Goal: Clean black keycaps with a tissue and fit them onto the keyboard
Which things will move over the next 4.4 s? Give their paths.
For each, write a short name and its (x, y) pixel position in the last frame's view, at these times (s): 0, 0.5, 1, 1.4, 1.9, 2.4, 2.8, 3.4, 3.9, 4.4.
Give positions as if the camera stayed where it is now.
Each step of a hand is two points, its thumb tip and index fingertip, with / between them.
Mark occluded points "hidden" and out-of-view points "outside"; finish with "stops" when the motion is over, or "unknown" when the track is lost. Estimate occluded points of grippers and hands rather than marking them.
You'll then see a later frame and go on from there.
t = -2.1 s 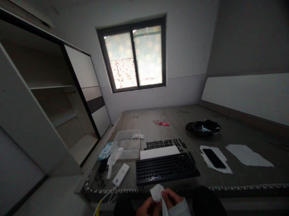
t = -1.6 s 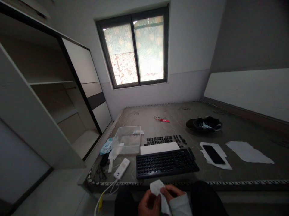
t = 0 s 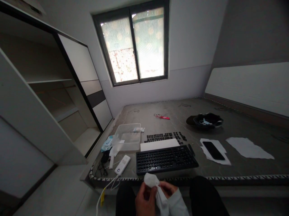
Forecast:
white tissue: (154, 183) (153, 183) (155, 185) (155, 184) (157, 183) (157, 185) (156, 181) (156, 183) (157, 185) (148, 192)
black keycap: hidden hidden hidden hidden (159, 183) (158, 183) (158, 182) (160, 184) (165, 181) (176, 172)
left hand: (155, 185)/(152, 182) (160, 189)/(156, 180) (160, 190)/(157, 181) (160, 189)/(157, 180) (159, 186)/(158, 183) (159, 187)/(157, 181) (158, 184)/(157, 181) (158, 184)/(158, 185) (155, 183)/(155, 184) (142, 184)/(142, 186)
right hand: (156, 186)/(153, 186) (156, 187)/(155, 184) (157, 187)/(157, 185) (157, 188)/(157, 185) (161, 184)/(159, 180) (163, 184)/(159, 181) (161, 184)/(160, 184) (159, 186)/(159, 181) (165, 183)/(166, 181) (177, 175)/(176, 171)

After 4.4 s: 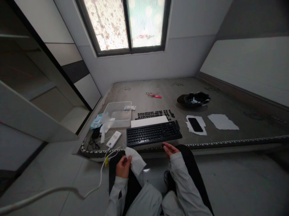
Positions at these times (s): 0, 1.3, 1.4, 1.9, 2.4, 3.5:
white tissue: (136, 161) (128, 165) stops
black keycap: (163, 145) (171, 128) stops
left hand: (131, 156)/(131, 157) (124, 160)/(124, 163) stops
right hand: (163, 147)/(163, 144) (171, 127)/(172, 128) (171, 127)/(172, 128) (171, 124)/(171, 127) (172, 127)/(171, 128) (172, 127)/(171, 128)

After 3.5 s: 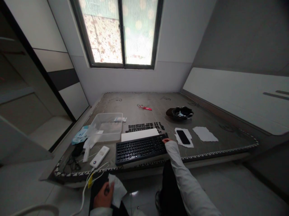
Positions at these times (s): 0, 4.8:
right hand: (163, 140)/(163, 141) (163, 124)/(165, 126)

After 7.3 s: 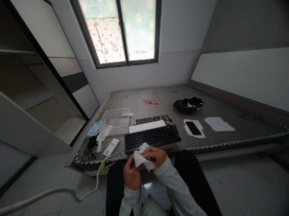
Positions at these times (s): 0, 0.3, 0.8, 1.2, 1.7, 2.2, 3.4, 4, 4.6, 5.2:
right hand: (142, 159)/(139, 159) (148, 148)/(146, 144) (146, 149)/(145, 149) (145, 152)/(142, 149) (143, 153)/(138, 147) (142, 150)/(140, 150) (143, 150)/(140, 150) (142, 152)/(142, 153) (142, 153)/(139, 152) (142, 149)/(139, 151)

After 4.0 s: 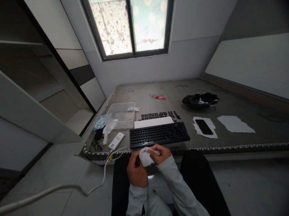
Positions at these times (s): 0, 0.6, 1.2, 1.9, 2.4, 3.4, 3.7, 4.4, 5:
black keycap: hidden hidden hidden (146, 150) (145, 147) hidden hidden (155, 142) (152, 145)
left hand: (146, 156)/(144, 152) (146, 158)/(143, 152) (144, 158)/(142, 151) (145, 157)/(143, 150) (143, 154)/(142, 149) (141, 155)/(140, 151) (141, 154)/(141, 151) (138, 154)/(137, 150) (140, 154)/(138, 150)
right hand: (147, 150)/(147, 151) (148, 151)/(145, 150) (147, 148)/(145, 149) (147, 150)/(144, 148) (147, 150)/(144, 145) (146, 158)/(146, 155) (148, 156)/(146, 154) (154, 145)/(156, 141) (154, 146)/(152, 143)

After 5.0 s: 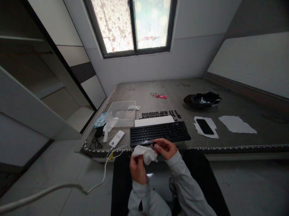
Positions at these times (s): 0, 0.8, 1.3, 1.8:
black keycap: (153, 144) (180, 129) stops
right hand: (155, 144)/(153, 141) (180, 129)/(181, 129) stops

